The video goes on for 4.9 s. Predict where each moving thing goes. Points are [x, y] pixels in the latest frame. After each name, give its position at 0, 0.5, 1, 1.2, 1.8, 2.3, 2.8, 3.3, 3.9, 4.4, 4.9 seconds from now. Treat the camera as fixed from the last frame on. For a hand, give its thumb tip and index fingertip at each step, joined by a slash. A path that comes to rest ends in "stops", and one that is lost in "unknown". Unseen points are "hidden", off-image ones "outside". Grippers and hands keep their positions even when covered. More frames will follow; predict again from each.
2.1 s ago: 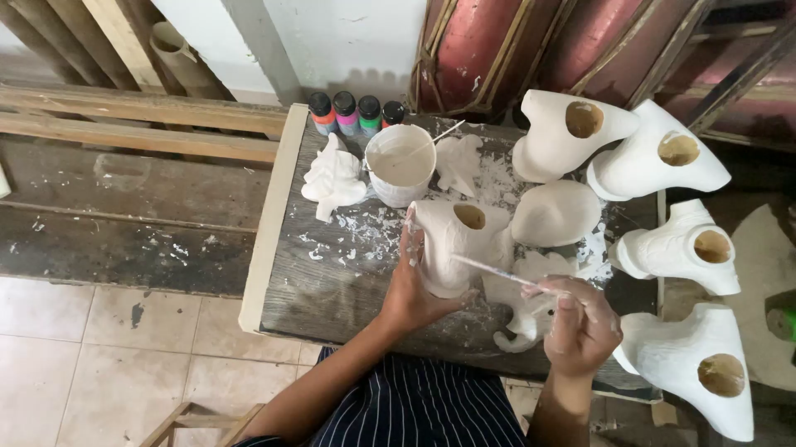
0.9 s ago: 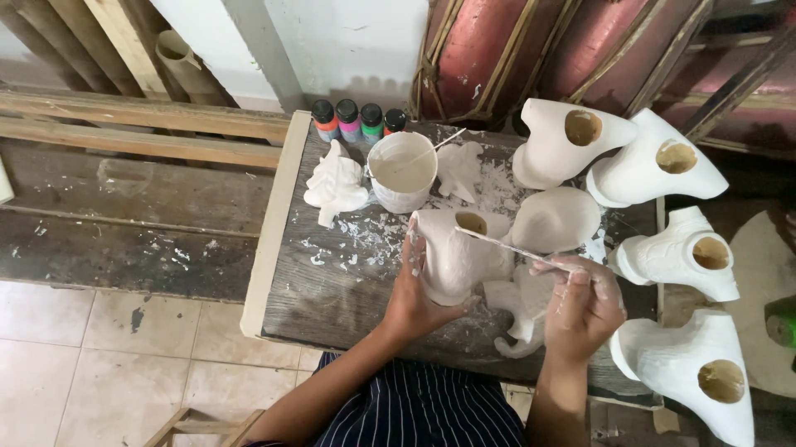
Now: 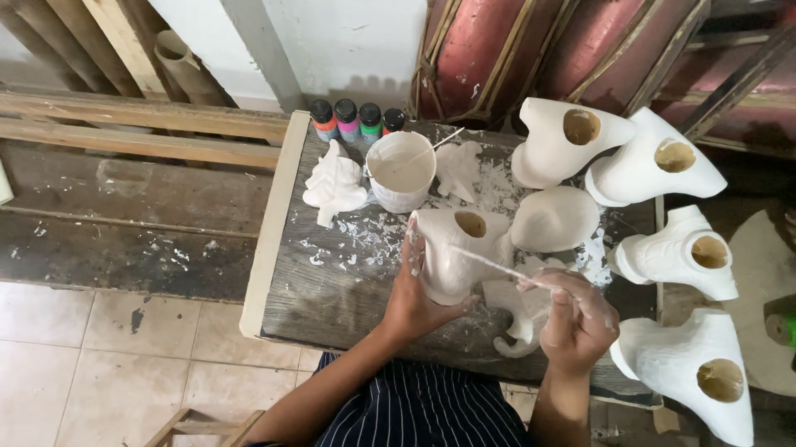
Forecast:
thin paintbrush: [512, 272] [513, 276] [518, 261] [515, 246] [502, 286] [497, 299] [519, 263] [520, 270] [528, 254] [527, 260] [528, 267]
right hand: [559, 289]/[543, 278] [564, 288]/[556, 276] [584, 264]/[561, 263] [582, 257]/[559, 256] [546, 290]/[527, 284] [521, 306]/[508, 295] [579, 288]/[567, 274] [571, 284]/[556, 274] [601, 268]/[583, 268] [599, 264]/[579, 266] [603, 258]/[582, 266]

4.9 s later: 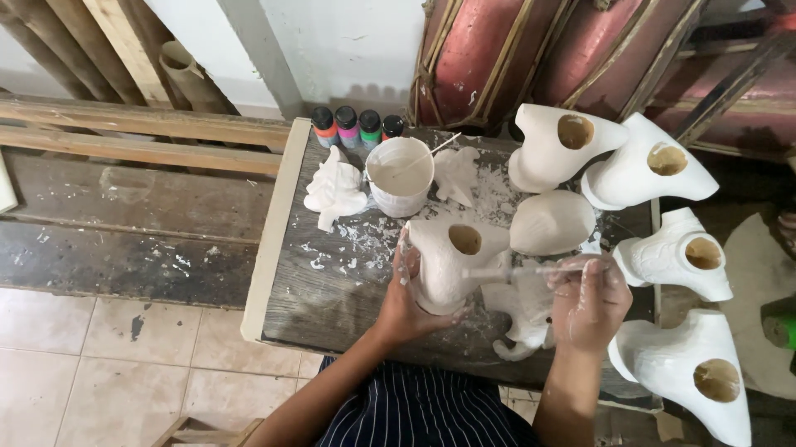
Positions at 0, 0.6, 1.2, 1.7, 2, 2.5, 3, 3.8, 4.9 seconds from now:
thin paintbrush: [525, 271] [527, 280] [517, 280] [522, 238] [429, 165] [392, 170] [513, 241] [506, 288] [493, 316]
left hand: [470, 314]/[397, 228] [457, 313]/[387, 230] [462, 313]/[388, 226] [457, 320]/[393, 227] [460, 319]/[398, 227] [453, 317]/[391, 224] [458, 325]/[404, 242] [461, 324]/[409, 236] [469, 315]/[411, 227]
right hand: [598, 261]/[578, 269] [593, 264]/[577, 274] [579, 283]/[563, 284] [604, 245]/[586, 246] [436, 157]/[432, 157] [385, 172]/[401, 176] [588, 222]/[567, 231] [560, 297]/[546, 286] [521, 329]/[508, 317]

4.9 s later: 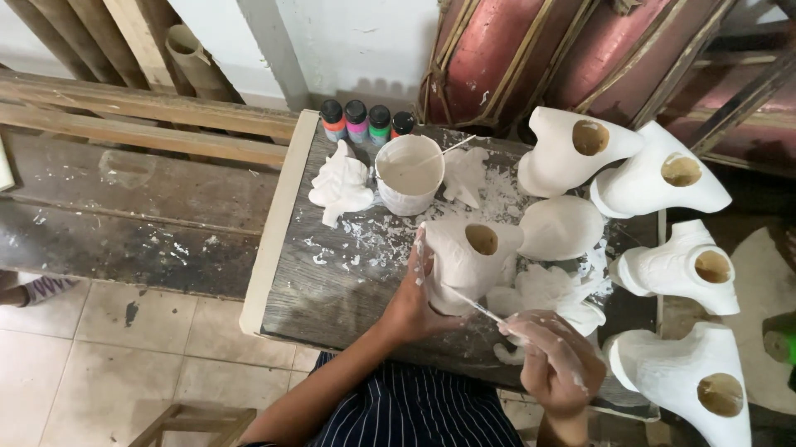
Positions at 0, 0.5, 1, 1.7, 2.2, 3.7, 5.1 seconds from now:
thin paintbrush: [500, 322] [506, 312] [524, 266] [525, 247] [525, 243] [520, 245] [525, 280]
right hand: [528, 337]/[515, 323] [546, 328]/[531, 318] [587, 283]/[565, 274] [601, 250]/[578, 251] [597, 245]/[579, 250] [582, 246]/[563, 249] [593, 302]/[576, 289]

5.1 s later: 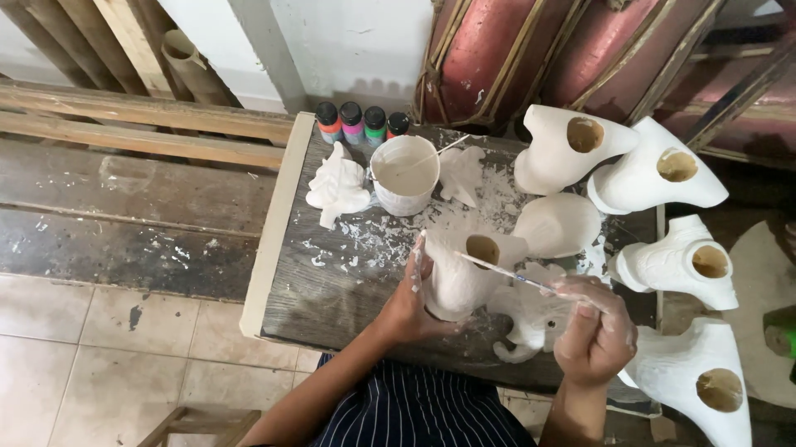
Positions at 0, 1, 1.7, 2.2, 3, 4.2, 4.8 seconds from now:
thin paintbrush: [522, 279] [502, 314] [512, 319] [497, 323] [526, 299] [404, 171] [519, 251]
left hand: [465, 326]/[415, 242] [469, 325]/[420, 229] [471, 324]/[418, 231] [469, 326]/[418, 234] [470, 322]/[418, 230] [469, 319]/[412, 219] [466, 324]/[417, 237]
right hand: [590, 301]/[573, 288] [536, 320]/[519, 312] [553, 331]/[536, 319] [522, 328]/[503, 321] [588, 325]/[570, 306] [411, 176]/[417, 177] [591, 256]/[569, 253]

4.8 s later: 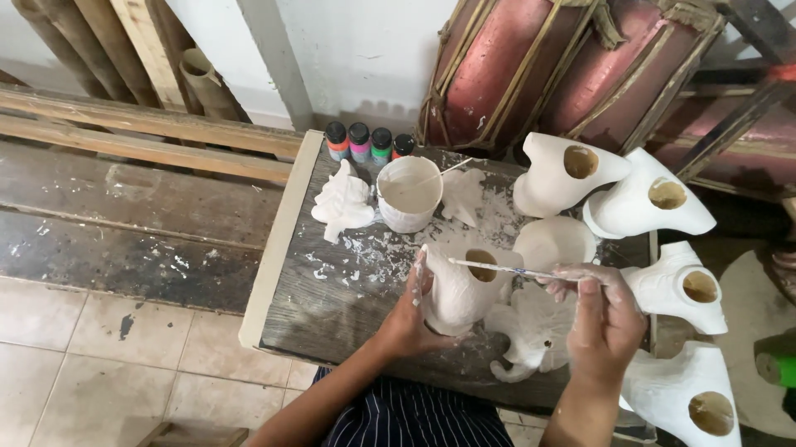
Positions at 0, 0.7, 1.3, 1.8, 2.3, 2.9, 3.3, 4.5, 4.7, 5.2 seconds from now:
thin paintbrush: [517, 271] [514, 278] [505, 267] [499, 262] [514, 280] [512, 306] [507, 313] [511, 282] [511, 272] [514, 280]
right hand: [586, 278]/[565, 274] [572, 278]/[553, 275] [560, 265]/[541, 264] [558, 262]/[537, 265] [577, 292]/[559, 282] [559, 319]/[541, 308] [553, 322]/[532, 313] [564, 300]/[546, 287] [566, 294]/[557, 278] [575, 298]/[555, 288]

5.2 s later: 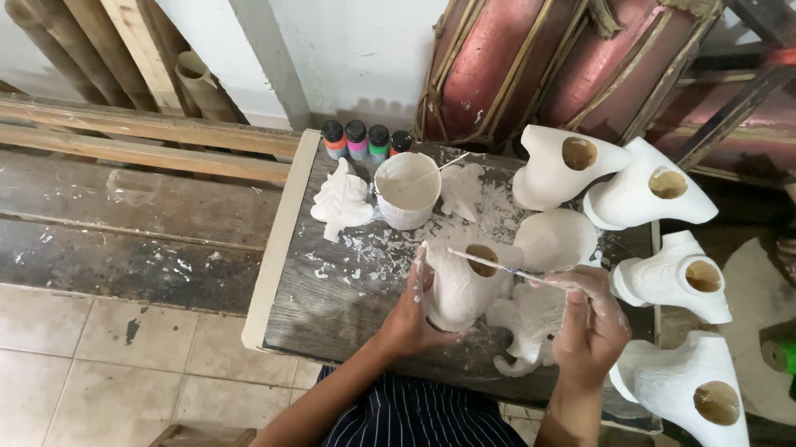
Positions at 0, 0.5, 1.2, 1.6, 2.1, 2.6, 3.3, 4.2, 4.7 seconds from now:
white puppet torso: [466, 282] [465, 280] [464, 276] [463, 275] [462, 275] [462, 273] [460, 272] [441, 272] [435, 272]
thin paintbrush: [514, 272] [510, 297] [495, 321] [494, 318] [515, 296] [520, 308] [504, 326] [407, 185] [462, 189]
left hand: [468, 336]/[419, 248] [467, 335]/[418, 246] [470, 332]/[418, 247] [469, 330]/[416, 245] [469, 333]/[416, 245] [465, 332]/[415, 247] [462, 330]/[408, 248] [457, 328]/[388, 240] [447, 326]/[382, 235]
right hand: [575, 289]/[555, 279] [559, 304]/[537, 296] [514, 324]/[495, 321] [525, 327]/[510, 317] [575, 318]/[553, 305] [569, 322]/[558, 310] [533, 330]/[514, 323] [401, 189]/[409, 191] [485, 183]/[468, 178]

